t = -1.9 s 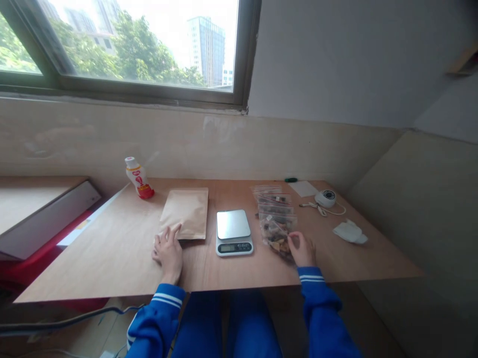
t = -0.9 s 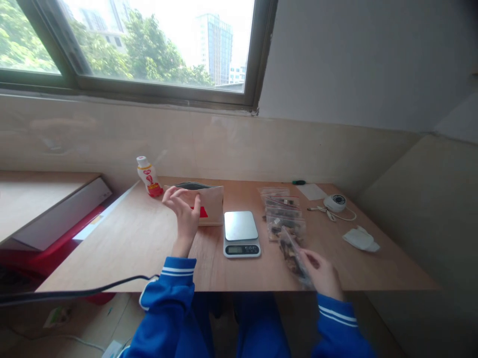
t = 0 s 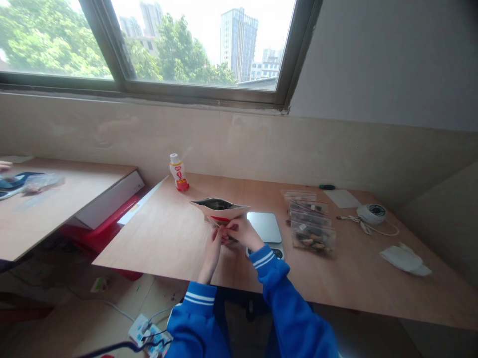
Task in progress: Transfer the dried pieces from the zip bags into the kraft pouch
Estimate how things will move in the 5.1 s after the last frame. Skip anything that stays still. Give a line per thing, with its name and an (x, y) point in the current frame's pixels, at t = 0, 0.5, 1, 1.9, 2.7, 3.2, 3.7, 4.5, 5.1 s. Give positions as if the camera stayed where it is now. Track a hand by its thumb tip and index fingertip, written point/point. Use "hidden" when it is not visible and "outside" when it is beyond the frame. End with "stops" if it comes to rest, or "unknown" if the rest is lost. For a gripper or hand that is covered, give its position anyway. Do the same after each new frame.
clear zip bag: (226, 236) (229, 237) (230, 230) (222, 228) (218, 230) (221, 230) (222, 229) (228, 224) (229, 224)
tan and dark dried pieces: hidden hidden hidden hidden hidden hidden (229, 223) (233, 176) (227, 189)
left hand: (223, 225)/(226, 233) (223, 226)/(226, 234) (218, 236)/(220, 249) (212, 225)/(219, 218) stops
right hand: (224, 230)/(225, 235) (224, 230)/(226, 238) (242, 218)/(239, 218) (231, 216)/(225, 219) (215, 233)/(210, 221) (223, 230)/(216, 224) (226, 227)/(220, 222) (235, 171)/(234, 163) (230, 188)/(225, 182)

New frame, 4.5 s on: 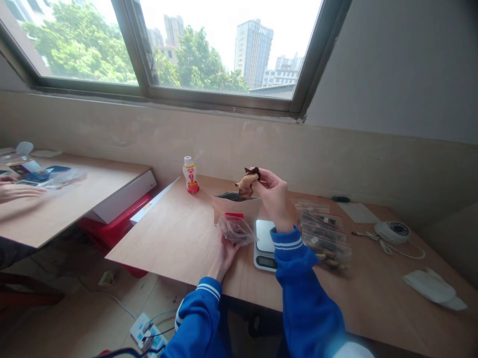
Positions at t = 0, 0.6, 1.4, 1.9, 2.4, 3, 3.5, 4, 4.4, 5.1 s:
tan and dark dried pieces: (248, 182) (240, 194) (240, 184) (238, 186) hidden hidden hidden hidden hidden hidden
dark dried pieces: hidden hidden hidden hidden hidden hidden hidden (244, 239) (243, 224) (242, 220)
right hand: (251, 178)/(250, 169) (244, 193)/(239, 188) (244, 182)/(240, 175) (243, 184)/(234, 178) (239, 189)/(227, 185) (248, 227)/(240, 230) (235, 241)/(228, 235) (241, 245)/(235, 242) (239, 232)/(232, 225) (241, 227)/(240, 221)

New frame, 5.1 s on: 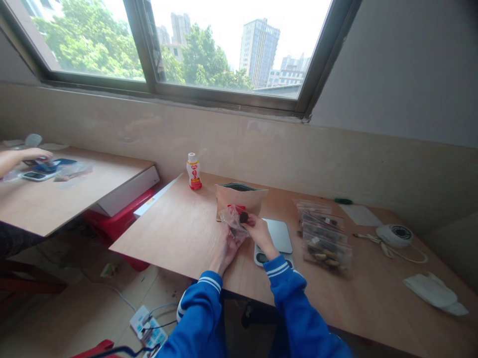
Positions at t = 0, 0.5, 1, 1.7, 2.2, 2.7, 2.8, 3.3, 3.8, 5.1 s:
dark dried pieces: (243, 217) (244, 220) (246, 221) (244, 225) (245, 227) (245, 228) (245, 229) (254, 205) (243, 189) (237, 192)
left hand: (228, 225)/(238, 220) (228, 224)/(236, 219) (234, 228)/(235, 218) (238, 232)/(237, 220) (237, 237)/(235, 219) (237, 239)/(234, 219) (237, 239)/(234, 218) (236, 234)/(231, 216) stops
right hand: (242, 224)/(241, 218) (245, 228)/(239, 218) (244, 226)/(239, 218) (237, 223)/(235, 223) (239, 233)/(236, 228) (238, 232)/(236, 226) (242, 231)/(237, 224) (249, 207)/(246, 199) (243, 189)/(236, 183) (242, 195)/(230, 186)

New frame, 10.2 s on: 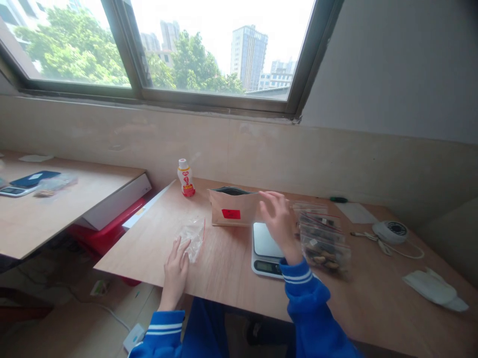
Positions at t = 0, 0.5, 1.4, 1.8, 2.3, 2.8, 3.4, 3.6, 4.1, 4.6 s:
clear zip bag: (326, 259) (322, 255) (232, 260) (225, 266) (226, 269) (227, 271) (226, 270) (226, 269) (240, 248) (230, 242)
dark brown dried pieces: hidden hidden hidden hidden hidden hidden hidden hidden (244, 252) (238, 240)
left hand: (187, 253)/(191, 241) (228, 265)/(236, 262) (231, 262)/(236, 267) (228, 261)/(227, 274) (227, 262)/(229, 277) (230, 264)/(229, 279) (231, 261)/(230, 277) (231, 262)/(231, 278) (217, 271)/(226, 289) (229, 247)/(230, 234)
right hand: (264, 204)/(261, 195) (321, 229)/(320, 230) (233, 263)/(228, 259) (226, 262)/(223, 264) (228, 265)/(224, 265) (229, 267)/(227, 265) (231, 263)/(230, 271) (231, 262)/(231, 269) (254, 226)/(253, 228) (244, 228)/(234, 226)

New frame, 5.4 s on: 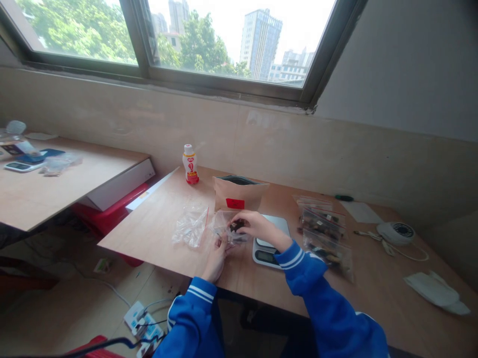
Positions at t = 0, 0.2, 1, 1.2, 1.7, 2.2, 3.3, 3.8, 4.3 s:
dark brown dried pieces: (237, 225) (237, 220) (239, 182) (239, 184) (237, 186) hidden hidden hidden hidden
right hand: (237, 231)/(231, 226) (239, 224)/(235, 217) (242, 182)/(235, 177) (245, 183)/(236, 179) (252, 183)/(240, 183) (237, 189)/(239, 175) (243, 177)/(238, 173) (239, 207)/(230, 211) (236, 228)/(230, 226)

